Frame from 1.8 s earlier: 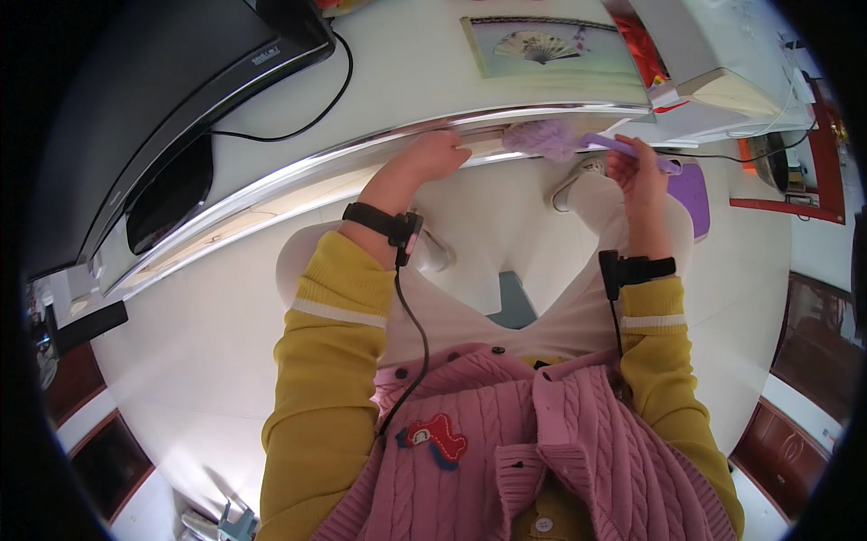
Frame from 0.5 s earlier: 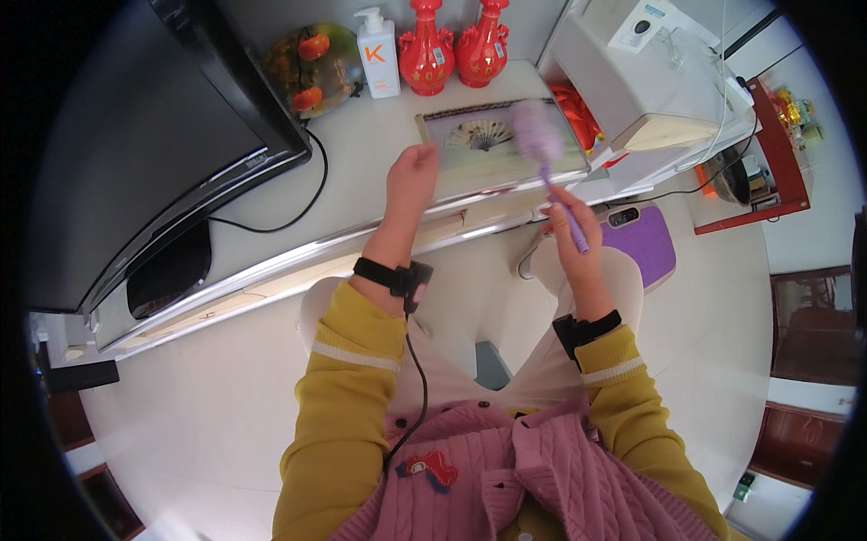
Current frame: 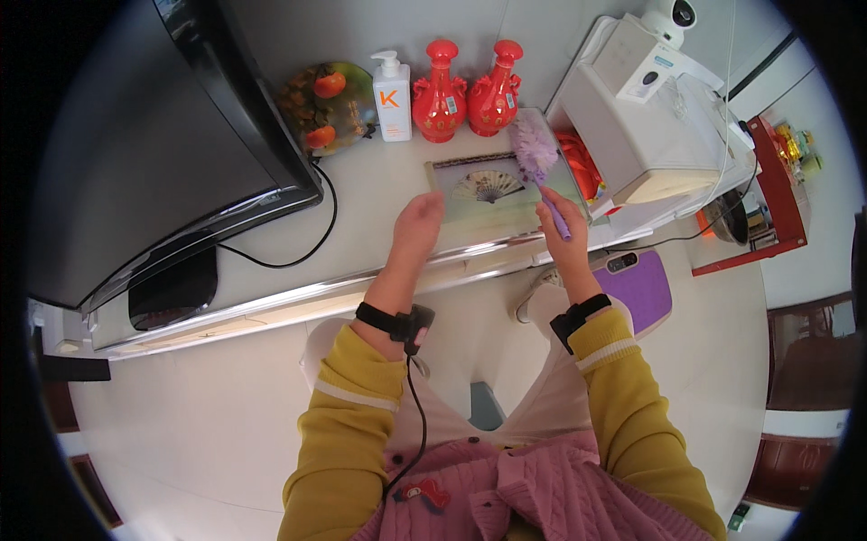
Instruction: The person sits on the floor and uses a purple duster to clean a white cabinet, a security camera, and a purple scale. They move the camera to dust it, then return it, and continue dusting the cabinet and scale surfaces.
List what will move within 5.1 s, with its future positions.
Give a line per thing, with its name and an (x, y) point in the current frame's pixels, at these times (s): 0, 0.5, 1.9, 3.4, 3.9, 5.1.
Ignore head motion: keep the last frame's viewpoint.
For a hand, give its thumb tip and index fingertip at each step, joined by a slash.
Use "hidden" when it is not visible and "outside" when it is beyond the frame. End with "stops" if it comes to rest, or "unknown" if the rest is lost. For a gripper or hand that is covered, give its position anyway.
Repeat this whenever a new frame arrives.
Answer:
purple fluffy duster: (538, 160) (459, 217) (402, 209) (493, 232) (563, 222) (637, 192)
left hand: (441, 204)/(441, 197) (443, 192)/(434, 188) (384, 207)/(364, 196) (426, 239)/(405, 204) (458, 256)/(446, 216) (453, 241)/(424, 215)
right hand: (542, 206)/(545, 188) (497, 290)/(491, 270) (480, 211)/(465, 211) (579, 258)/(566, 254) (613, 271)/(601, 264) (639, 208)/(644, 197)

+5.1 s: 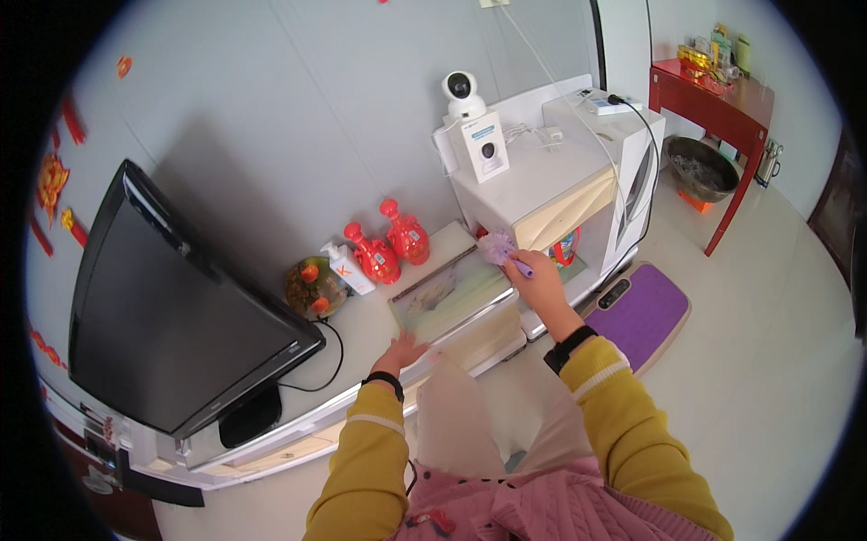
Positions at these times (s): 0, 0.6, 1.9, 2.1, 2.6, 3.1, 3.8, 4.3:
purple fluffy duster: (501, 250) (523, 212) (593, 168) (611, 164) (603, 166) (600, 149) (569, 147) (599, 159)
white charger with bundled cable: (534, 134) (534, 134) (534, 134) (534, 134) (534, 134) (550, 132) (550, 122) (559, 134)
left hand: (431, 345)/(412, 334) (432, 351)/(409, 337) (532, 196)/(520, 179) (545, 194)/(533, 176) (552, 163)/(550, 138) (540, 143)/(535, 135) (535, 119)/(527, 114) (547, 130)/(534, 126)
right hand: (509, 260)/(512, 249) (573, 236)/(568, 231) (620, 195)/(616, 191) (628, 197)/(624, 192) (633, 198)/(628, 194) (609, 182)/(612, 183) (581, 183)/(583, 176) (626, 188)/(623, 186)

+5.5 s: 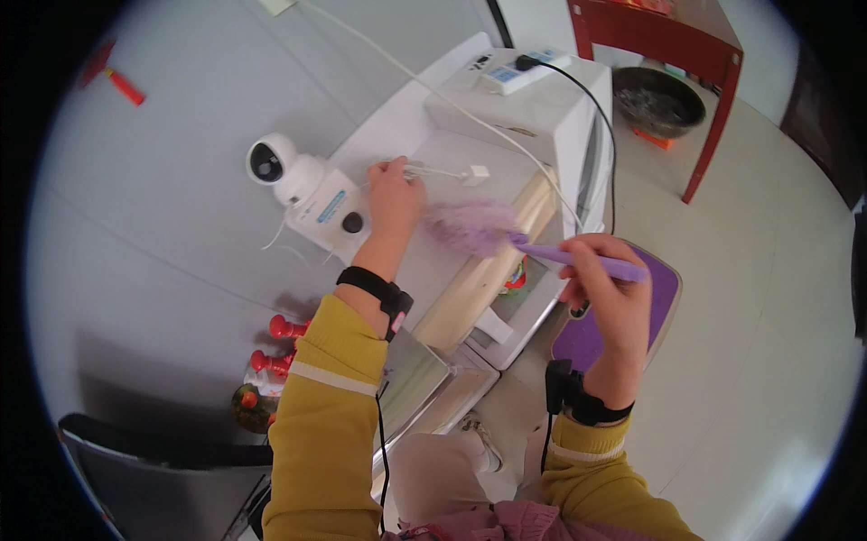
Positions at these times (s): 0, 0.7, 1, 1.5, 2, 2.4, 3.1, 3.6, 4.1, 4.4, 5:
purple fluffy duster: (490, 233) (495, 201) (431, 282) (425, 265) (362, 298) (324, 283) (337, 316) (358, 336) (412, 362) (445, 340) (500, 241)
white charger with bundled cable: (442, 173) (405, 179) stops
left hand: (411, 181)/(399, 160) (361, 295)/(336, 274) (376, 315)/(363, 296) (378, 316)/(370, 297) (373, 312)/(367, 295) (357, 311)/(366, 293) (340, 321)/(352, 305) (343, 318)/(360, 301) (365, 315)/(368, 296) (414, 326)/(396, 302) (435, 320)/(426, 300)
right hand: (575, 248)/(567, 249) (578, 228)/(568, 237) (565, 248)/(551, 266) (525, 265)/(517, 276) (441, 303)/(442, 305) (389, 339)/(380, 322) (378, 363)/(371, 351) (405, 363)/(405, 356) (473, 362)/(470, 364) (498, 320)/(507, 323) (523, 263)/(534, 256)

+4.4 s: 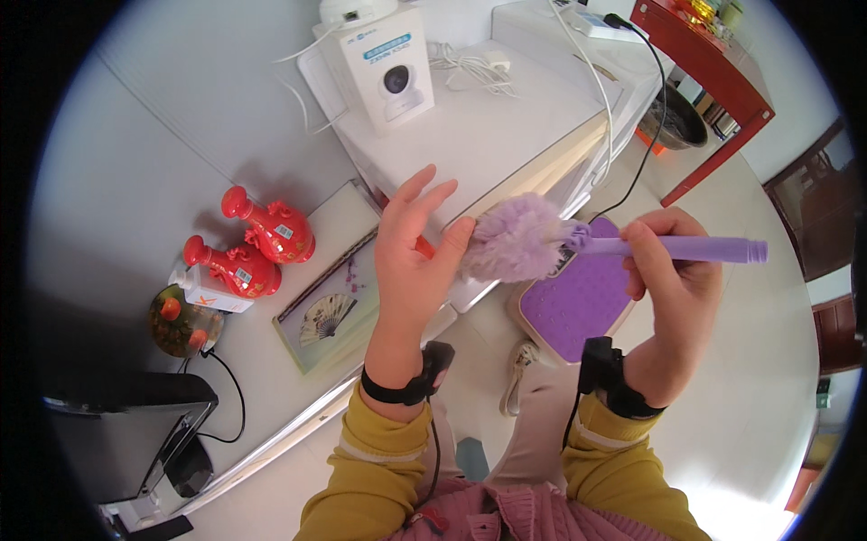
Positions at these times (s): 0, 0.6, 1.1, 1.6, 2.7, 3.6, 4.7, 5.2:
purple fluffy duster: (539, 241) (628, 153) (552, 207) (580, 176) (613, 176) (630, 167) (592, 207) (636, 179)
white security camera: (356, 9) (356, 9) (356, 9) (356, 9) (356, 9) (356, 9) (356, 9) outside
left hand: (463, 223)/(449, 188) (485, 224)/(482, 196) (466, 215)/(454, 180) (471, 211)/(457, 177) (464, 210)/(456, 183) (473, 216)/(466, 194) (366, 32)/(280, 17) outside
right hand: (629, 228)/(630, 236) (649, 182)/(655, 181) (661, 233)/(652, 237) (685, 213)/(672, 214) (635, 176)/(634, 188) (662, 177)/(652, 182) (667, 192)/(651, 205) (679, 190)/(667, 199)

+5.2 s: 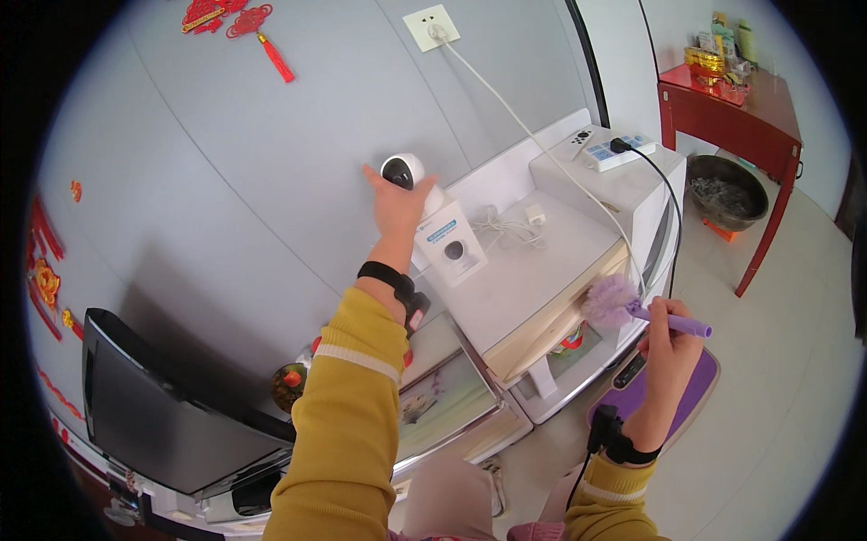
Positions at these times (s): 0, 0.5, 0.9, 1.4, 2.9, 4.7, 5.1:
purple fluffy duster: (619, 303) (633, 236) (565, 350) (515, 321) (481, 302) (419, 356) (429, 317)
white security camera: (409, 181) (377, 248) (392, 342) (382, 353) (415, 333) (375, 330) (394, 330)
left hand: (432, 179)/(363, 171) (403, 260)/(346, 221) (422, 359)/(362, 317) (400, 356)/(362, 340) (431, 343)/(399, 316) (398, 340)/(378, 320) (410, 337)/(384, 317)
right hand: (658, 302)/(652, 312) (732, 393)/(715, 372) (652, 483)/(647, 456) (629, 429)/(611, 411) (544, 355)/(547, 338) (493, 407)/(481, 392) (489, 379)/(484, 358)

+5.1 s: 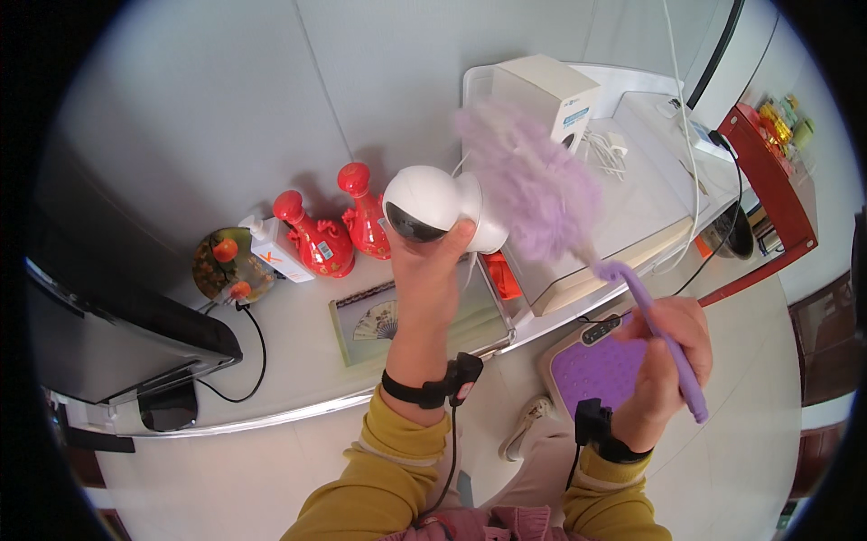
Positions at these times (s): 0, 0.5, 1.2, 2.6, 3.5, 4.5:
purple fluffy duster: (558, 216) (577, 215) (496, 261) (598, 218) (528, 273) (553, 243)
white security camera: (439, 210) (449, 214) (399, 211) (494, 224) (507, 199) (462, 218)
left hand: (469, 229)/(418, 184) (452, 231)/(435, 187) (392, 202)/(433, 175) (510, 247)/(465, 193) (511, 251)/(480, 205) (507, 239)/(459, 192)
right hand: (645, 340)/(646, 310) (663, 317)/(653, 292) (621, 369)/(609, 346) (682, 346)/(674, 319) (652, 382)/(643, 365) (674, 353)/(663, 325)

